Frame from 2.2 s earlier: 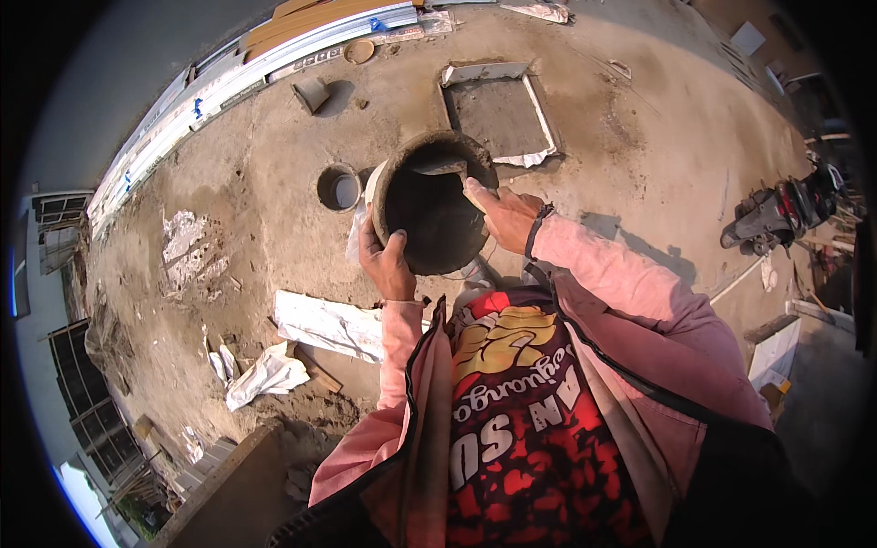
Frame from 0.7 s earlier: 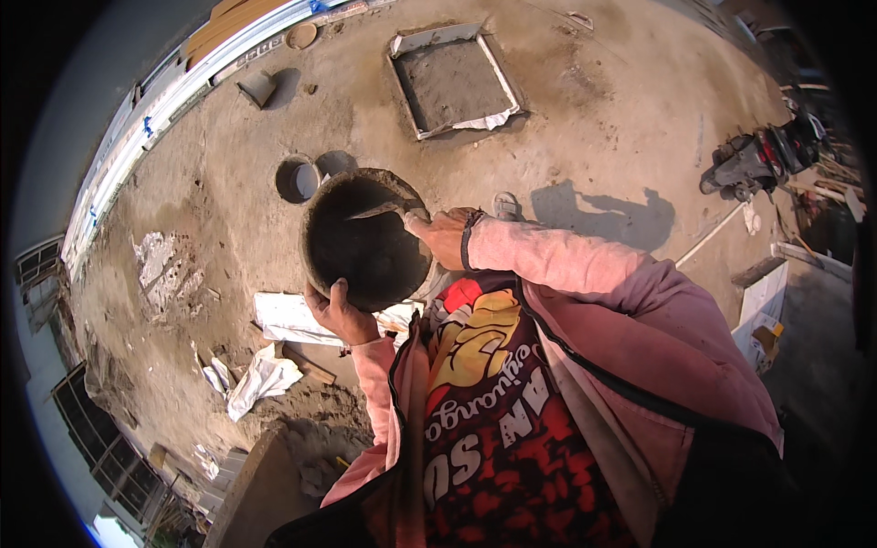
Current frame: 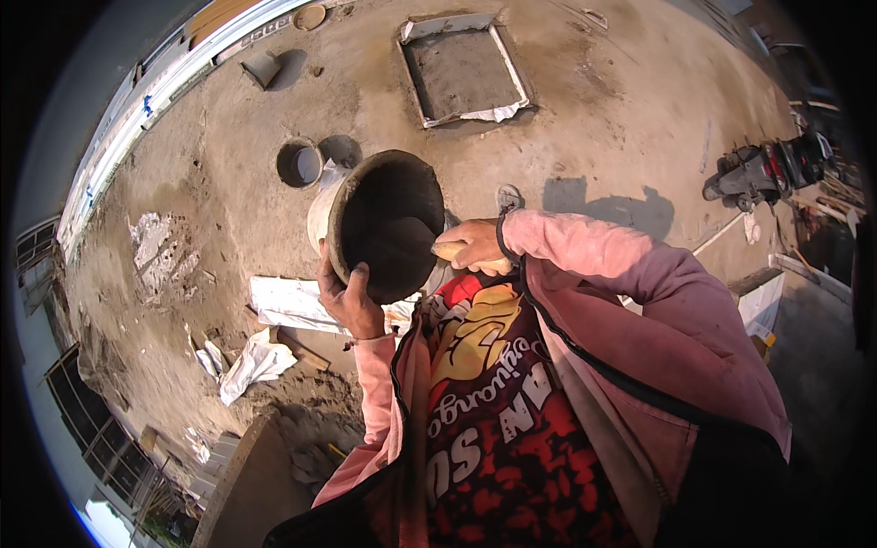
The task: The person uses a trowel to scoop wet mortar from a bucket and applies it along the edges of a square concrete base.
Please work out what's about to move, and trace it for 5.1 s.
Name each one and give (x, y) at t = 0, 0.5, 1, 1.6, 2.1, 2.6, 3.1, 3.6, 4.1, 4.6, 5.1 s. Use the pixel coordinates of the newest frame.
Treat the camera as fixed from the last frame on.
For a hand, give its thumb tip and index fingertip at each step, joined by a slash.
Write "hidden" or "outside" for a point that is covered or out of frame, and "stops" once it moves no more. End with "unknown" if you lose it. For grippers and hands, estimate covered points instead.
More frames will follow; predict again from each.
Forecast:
mortar-stained pale bucket: (381, 226) (377, 206) (388, 221) (421, 170) (436, 190) (456, 206) (462, 204) stops
wooden-handled trowel: (422, 248) (407, 230) (457, 165) (494, 129) (486, 137) (445, 142) (461, 149) (447, 146) (447, 145) (455, 144) (472, 145)
left hand: (360, 266)/(333, 241) (348, 253)/(323, 238) (369, 258)/(344, 250) (399, 200)/(375, 191) (412, 211)/(399, 203) (447, 223)/(437, 221) (454, 223)/(445, 221) stops
right hand: (460, 269)/(437, 255) (464, 243)/(436, 236) (517, 185)/(488, 178) (548, 154)/(517, 146) (526, 152)/(507, 150) (464, 155)/(459, 146) (475, 161)/(477, 153) (459, 153)/(464, 154) (456, 152)/(464, 154) (468, 154)/(475, 151) (479, 160)/(482, 154)

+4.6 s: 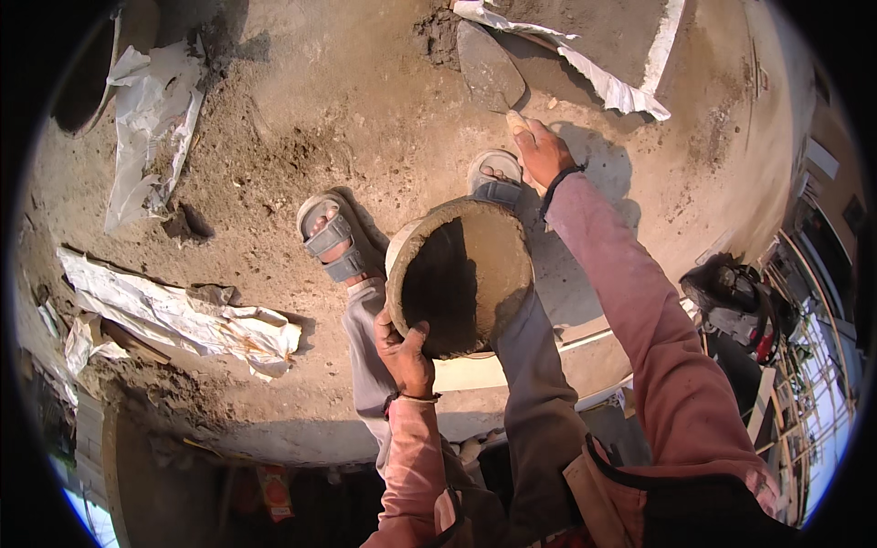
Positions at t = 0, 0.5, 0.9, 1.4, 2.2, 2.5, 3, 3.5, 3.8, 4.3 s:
mortar-stained pale bucket: (458, 278) (457, 277) (458, 277) (455, 277) (442, 273) (434, 273) (441, 270) stops
wooden-handled trowel: (499, 89) (532, 114) (528, 116) (526, 113) (511, 113) (484, 82) (562, 111) (586, 135) (517, 100) (580, 147)
left hand: (424, 327)/(402, 302) (423, 326)/(399, 299) (422, 328)/(399, 300) (420, 326)/(397, 298) (408, 321)/(385, 298) (401, 321)/(379, 299) (404, 319)/(381, 298) stops
right hand: (519, 135)/(528, 127) (530, 161)/(538, 146) (526, 155)/(533, 146) (534, 161)/(543, 149) (504, 152)/(514, 142) (495, 134)/(505, 128) (560, 154)/(568, 142) (590, 168)/(597, 157) (542, 153)/(550, 141) (577, 173)/(566, 174)

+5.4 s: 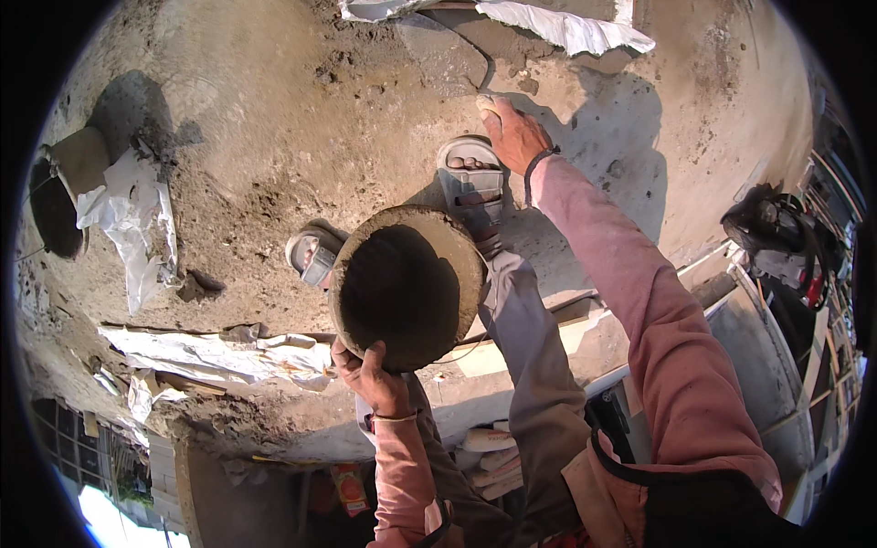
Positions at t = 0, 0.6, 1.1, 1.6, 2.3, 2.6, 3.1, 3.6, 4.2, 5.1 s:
mortar-stained pale bucket: (406, 288) (410, 286) (415, 280) (418, 281) (417, 278) (416, 276) (418, 274) (423, 273) (430, 272) (439, 260)
wooden-handled trowel: (460, 73) (545, 84) (620, 110) (611, 102) (623, 101) (607, 103) (643, 122) (625, 92) (581, 78) (634, 100)
left hand: (378, 344)/(356, 328) (381, 343)/(359, 326) (381, 338)/(360, 321) (383, 335)/(358, 316) (379, 332)/(355, 314) (379, 332)/(355, 312) (382, 331)/(358, 309) (386, 328)/(362, 306) (385, 329)/(361, 307) (395, 318)/(372, 293)
right hand: (487, 116)/(496, 105) (554, 124)/(562, 116) (615, 151)/(624, 135) (616, 135)/(620, 125) (632, 127)/(635, 121) (628, 141)/(632, 130) (644, 154)/(648, 151) (628, 118)/(613, 121) (572, 98)/(556, 101) (652, 135)/(652, 130)

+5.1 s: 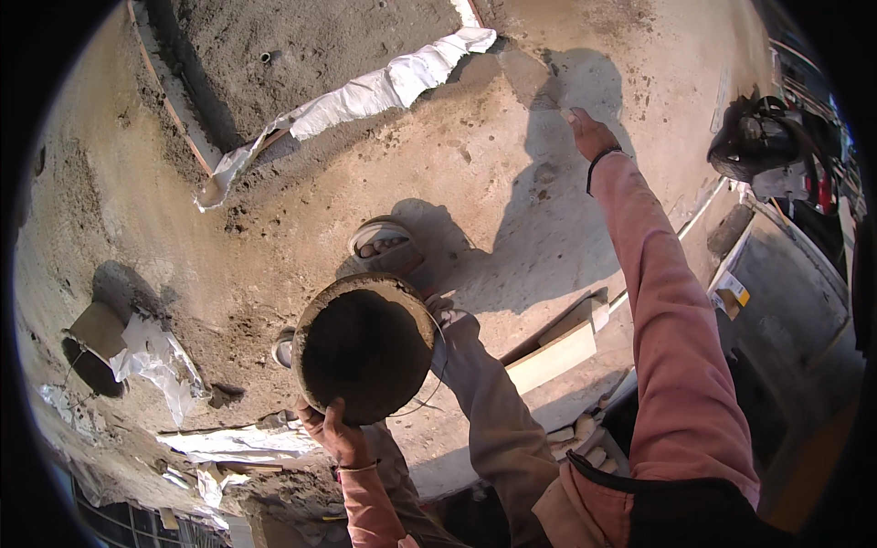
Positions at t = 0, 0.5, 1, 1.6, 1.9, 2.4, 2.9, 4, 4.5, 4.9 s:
mortar-stained pale bucket: (364, 347) (366, 332) (393, 311) (521, 317) (697, 523) hidden hidden (771, 312) (614, 206) (608, 187)
wooden-handled trowel: (539, 89) (547, 65) (542, 89) (584, 339) (630, 542) hidden (777, 504) (816, 269) (560, 18) (563, 55)
left hand: (338, 402)/(317, 388) (330, 396)/(309, 380) (351, 381)/(321, 360) (424, 437)/(375, 382) outside unknown
right hand: (571, 118)/(573, 110) (559, 95)/(563, 93) (551, 124)/(562, 113) (640, 385)/(642, 345) (651, 525)/(656, 506) outside (761, 514)/(789, 478) (821, 343)/(808, 295) (586, 62)/(578, 46) (602, 75)/(588, 78)

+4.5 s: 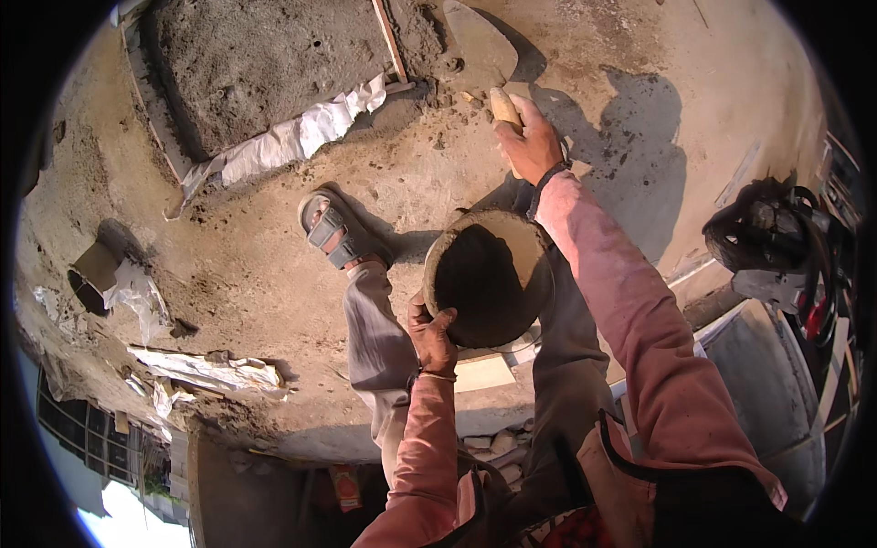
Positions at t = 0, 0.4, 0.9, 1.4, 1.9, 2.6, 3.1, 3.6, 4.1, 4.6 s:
mortar-stained pale bucket: (488, 278) (485, 259) (489, 261) (488, 263) (491, 262) (487, 263) (489, 261) (487, 262) stops
wooden-handled trowel: (491, 64) (492, 105) (492, 101) (504, 98) (500, 38) (467, 76) (467, 84) (480, 98) (484, 28) (471, 33)
left hand: (453, 314)/(435, 289) (452, 301)/(434, 278) (458, 300)/(441, 274) (457, 302)/(441, 273) (457, 302)/(442, 276) (458, 298)/(443, 275) (458, 299)/(442, 272) (459, 302)/(444, 273) (456, 301)/(440, 272) (453, 297)/(436, 273)
right hand: (502, 121)/(510, 97) (526, 136)/(521, 132) (528, 124)/(531, 118) (546, 128)/(544, 113) (548, 46)/(545, 29) (510, 115)/(511, 100) (511, 122)/(510, 106) (532, 111)/(522, 94) (540, 37)/(533, 23) (520, 53)/(518, 40)

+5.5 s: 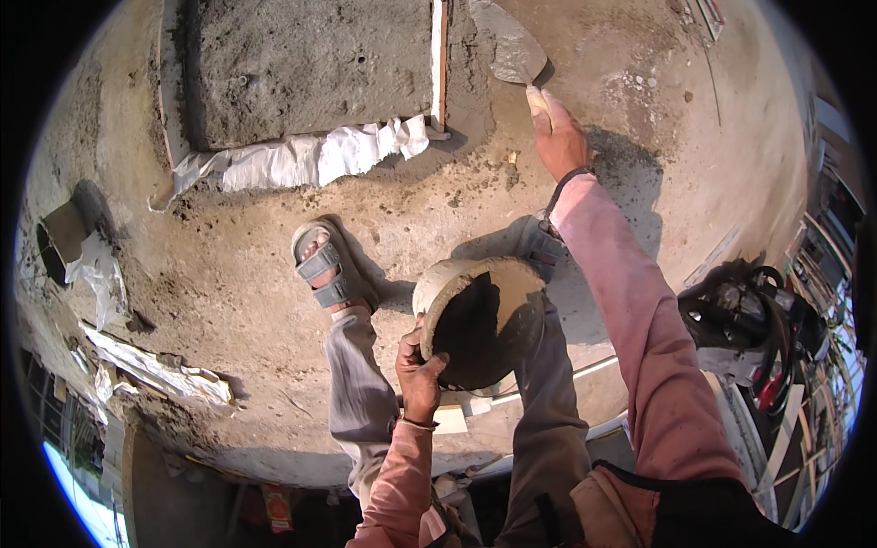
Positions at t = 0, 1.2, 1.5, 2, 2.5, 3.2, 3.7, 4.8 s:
wooden-handled trowel: (521, 62) (498, 84) (540, 127) (543, 21) (551, 25) outside (530, 14) outside
right hand: (542, 109)/(550, 91) (534, 127)/(537, 111) (582, 160)/(581, 140) (606, 36)/(593, 17) (615, 25)/(596, 5) (600, 7)/outside (597, 27)/(578, 10) (542, 22)/(562, 22)

